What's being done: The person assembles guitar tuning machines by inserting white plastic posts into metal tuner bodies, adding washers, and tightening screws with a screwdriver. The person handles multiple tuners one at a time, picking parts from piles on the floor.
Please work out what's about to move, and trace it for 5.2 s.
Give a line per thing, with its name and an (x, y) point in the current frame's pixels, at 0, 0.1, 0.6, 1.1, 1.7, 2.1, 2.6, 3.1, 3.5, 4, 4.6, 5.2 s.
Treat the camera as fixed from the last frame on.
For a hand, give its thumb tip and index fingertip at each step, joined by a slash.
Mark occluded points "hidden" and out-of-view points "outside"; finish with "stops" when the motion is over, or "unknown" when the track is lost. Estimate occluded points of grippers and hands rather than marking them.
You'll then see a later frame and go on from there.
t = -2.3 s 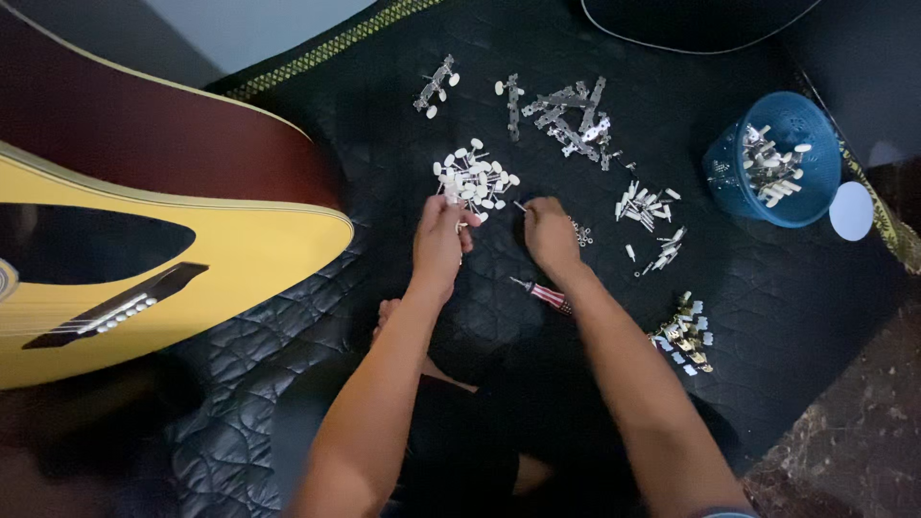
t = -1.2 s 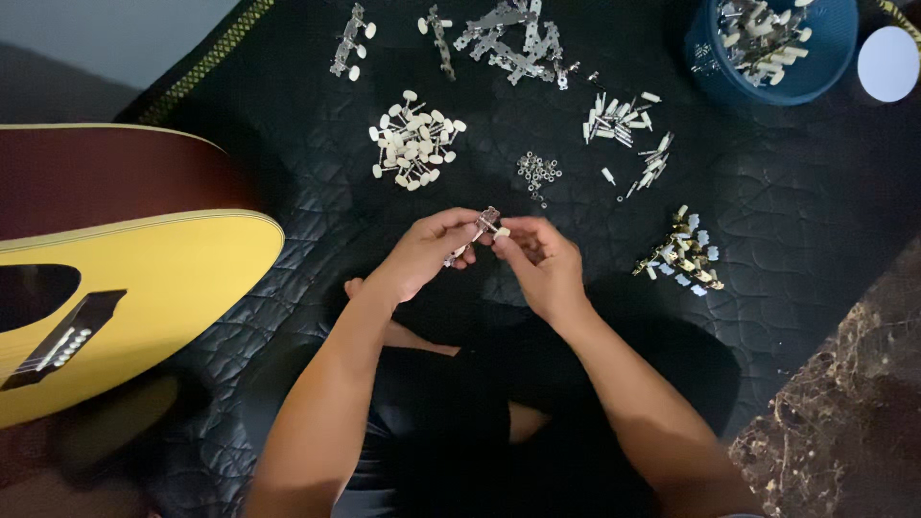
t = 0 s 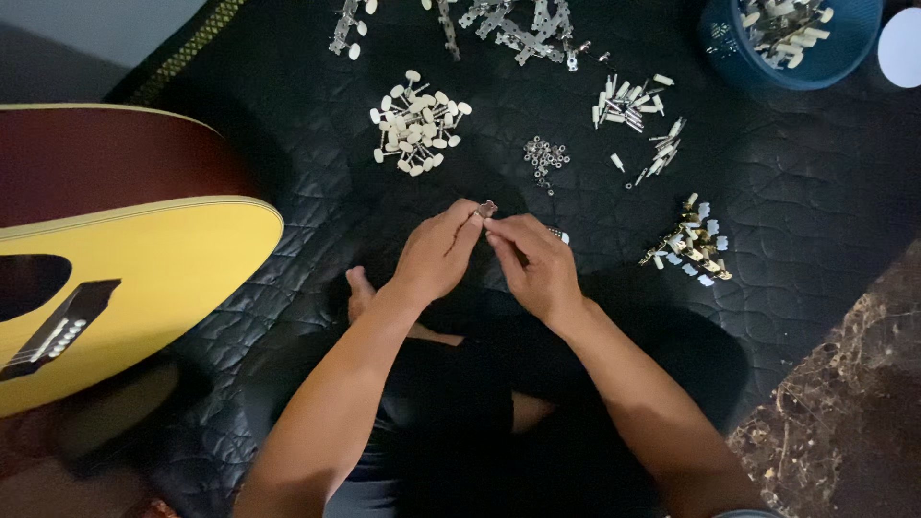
metal tuner base plate: (485, 211) (485, 212) (485, 217) (446, 187) (451, 188) (454, 190) (468, 194) (502, 227) (506, 233) (495, 230) (478, 212) (478, 206)
tuning key with white oval knob: hidden hidden (491, 238) (456, 209) (461, 210) (463, 213) (477, 217) (507, 252) (507, 259) (496, 250) (482, 233) (482, 228)
white plastic tuner post: (617, 161) (617, 161) (617, 161) (617, 161) (617, 161) (617, 161) (576, 190) (523, 229) hidden hidden hidden hidden
left hand: (476, 215)/(488, 222) (477, 220)/(485, 223) (478, 218)/(479, 229) (439, 197)/(449, 202) (443, 196)/(452, 203) (446, 197)/(460, 205) (457, 204)/(464, 204) (491, 231)/(507, 213) (495, 239)/(527, 223) (488, 230)/(510, 223) (470, 222)/(493, 215) (468, 213)/(491, 200)
right hand: (490, 235)/(480, 223) (489, 238)/(482, 225) (498, 240)/(500, 228) (585, 189)/(581, 172) (546, 203)/(551, 189) (572, 183)/(573, 171) (633, 149)/(627, 134) (530, 234)/(530, 221) (520, 236)/(515, 224) (539, 204)/(534, 191) (553, 174)/(555, 163) (558, 171)/(560, 165)

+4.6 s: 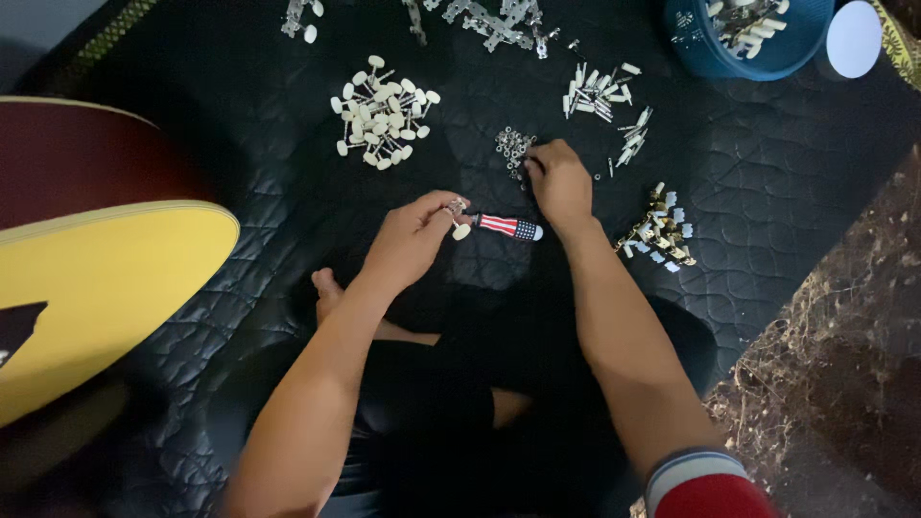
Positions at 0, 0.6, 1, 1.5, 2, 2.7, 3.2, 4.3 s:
metal tuner base plate: (456, 209) (456, 202) (454, 199) (444, 201) (442, 211) (434, 230) (434, 234) (437, 226)
tuning key with white oval knob: (460, 230) (460, 225) (460, 221) (454, 218) (453, 231) (444, 242) stops
small metal gear washer: hidden hidden (528, 135) hidden hidden hidden hidden (439, 224)
left hand: (448, 219)/(472, 210) (445, 210)/(468, 195) (447, 205)/(465, 186) (440, 205)/(456, 182) (439, 217)/(452, 203) (432, 229)/(445, 222) stops
right hand: (526, 164)/(528, 153) (531, 162)/(532, 155) (538, 143)/(532, 126) (451, 206)/(442, 198) (448, 217)/(446, 212) (437, 232)/(438, 227) (438, 230)/(437, 225) (539, 183)/(531, 176)

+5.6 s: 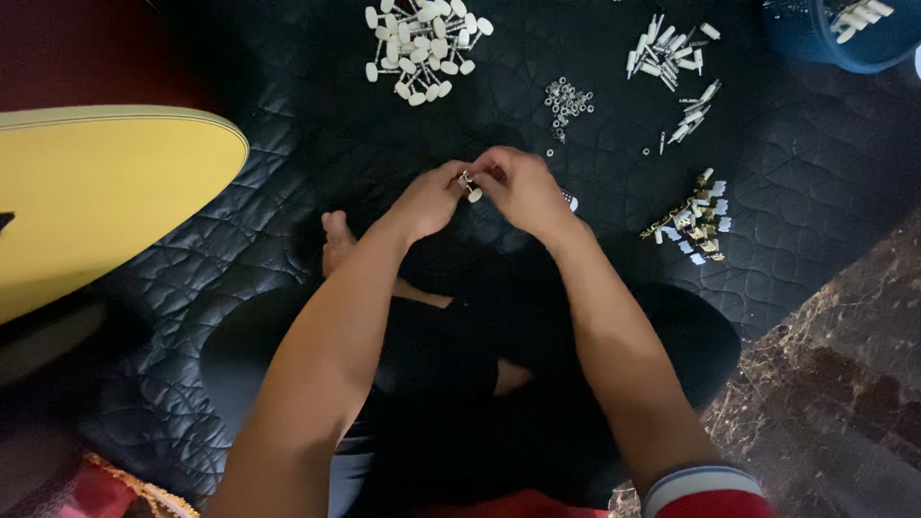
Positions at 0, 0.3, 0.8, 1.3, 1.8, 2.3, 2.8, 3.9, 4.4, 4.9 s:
American flag screwdriver: (568, 201) (568, 201) (568, 201) (568, 201) (568, 201) (568, 201) (568, 201) (529, 202) (503, 201) (505, 199)
right hand: (476, 178)/(470, 171) (471, 180)/(468, 175) (466, 180)/(470, 175) (471, 182)/(471, 176) (470, 177)/(468, 177) (473, 175)/(469, 173) (475, 173)/(471, 171) (555, 219)/(562, 200) (527, 220)/(525, 193) (525, 217)/(521, 189)

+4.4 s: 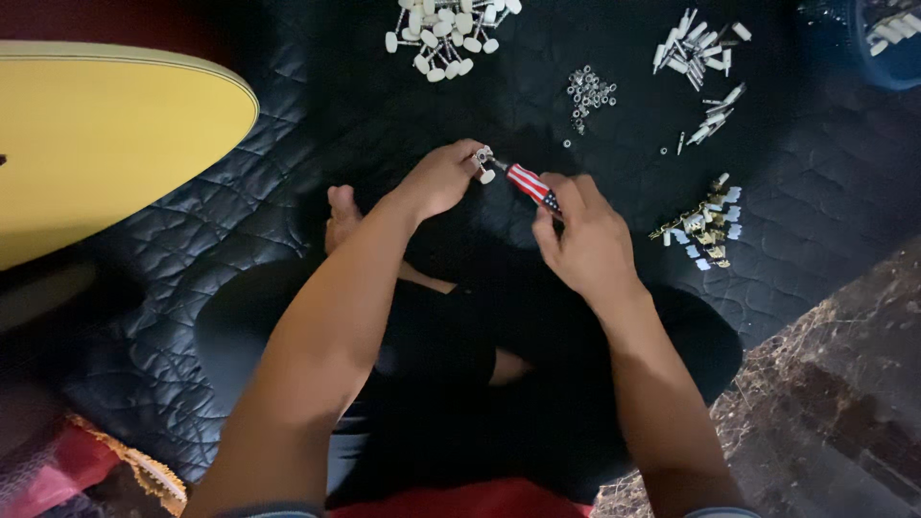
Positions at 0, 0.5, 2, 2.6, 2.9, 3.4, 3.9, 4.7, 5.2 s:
American flag screwdriver: (530, 184) (529, 184) (507, 149) (493, 163) (506, 153) (484, 160) (524, 164) (523, 175) (521, 176)
right hand: (541, 209)/(541, 180) (540, 206)/(538, 177) (500, 153)/(515, 139) (504, 182)/(503, 157) (501, 153)/(517, 146) (489, 172)/(498, 151) (541, 165)/(539, 160) (534, 196)/(535, 170) (532, 197)/(537, 174)

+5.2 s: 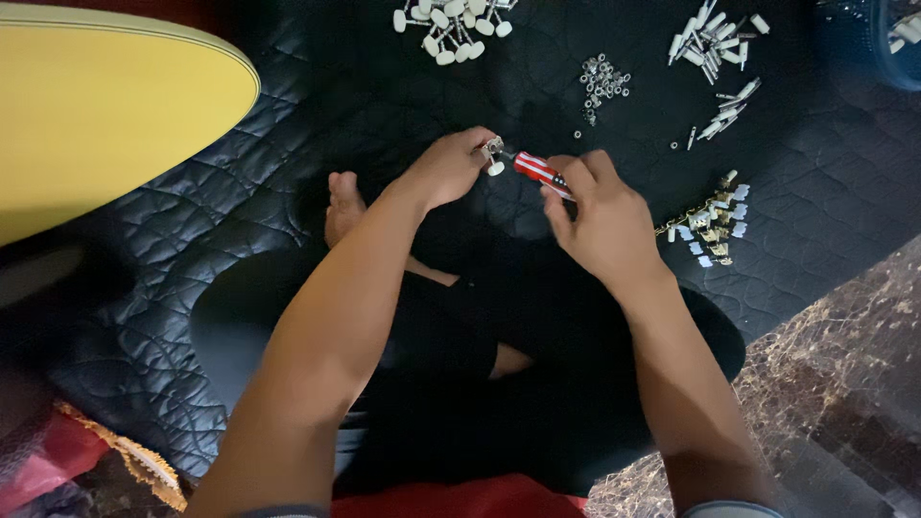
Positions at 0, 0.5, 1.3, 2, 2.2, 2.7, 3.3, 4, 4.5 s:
American flag screwdriver: (537, 170) (504, 153) (501, 147) (504, 146) (505, 145) (507, 144) (505, 145) (503, 146) (553, 171)
left hand: (485, 155)/(498, 147) (479, 149)/(494, 141) (478, 149)/(496, 147) (479, 142)/(497, 156) (474, 144)/(482, 166) (475, 144)/(497, 157) (482, 145)/(501, 150) (478, 145)/(496, 159) (486, 164)/(501, 153)
right hand: (545, 191)/(551, 168) (525, 164)/(520, 160) (502, 157)/(511, 140) (515, 151)/(512, 151) (520, 149)/(512, 151) (535, 172)/(523, 132) (508, 142)/(516, 128) (505, 145)/(521, 139) (552, 176)/(556, 156)

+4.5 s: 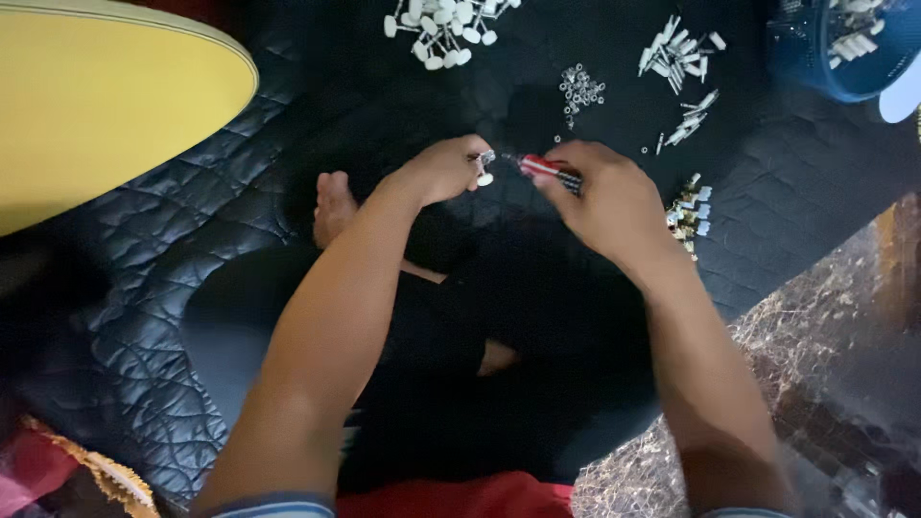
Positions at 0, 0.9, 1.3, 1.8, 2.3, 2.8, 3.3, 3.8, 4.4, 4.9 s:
metal tuner base plate: (484, 158) (522, 129) (519, 133) (489, 143) (488, 144) (488, 143) (486, 141) (484, 143) (484, 150) (539, 131)
tuning key with white oval knob: (484, 178) (523, 153) (519, 157) (488, 164) (491, 164) (490, 163) (491, 160) (489, 161) (490, 166) (544, 150)
small metal gear washer: (485, 158) (522, 132) (519, 136) (502, 141) (488, 145) hidden hidden hidden hidden hidden
American flag screwdriver: (544, 170) (583, 173) (576, 173) (532, 178) (511, 150) (515, 148) (507, 145) (502, 150) (512, 164) (559, 213)
left hand: (476, 164)/(489, 154) (512, 140)/(529, 128) (511, 142)/(522, 132) (482, 153)/(490, 146) (478, 152)/(489, 142) (478, 147)/(498, 150) (476, 140)/(493, 156) (474, 141)/(495, 148) (474, 154)/(499, 148) (521, 142)/(553, 123)
right hand: (543, 174)/(546, 156) (574, 193)/(577, 172) (567, 190)/(567, 173) (524, 205)/(528, 175) (530, 167)/(529, 163) (516, 163)/(524, 147) (520, 152)/(524, 144) (528, 147)/(526, 152) (511, 187)/(533, 180) (558, 177)/(570, 158)

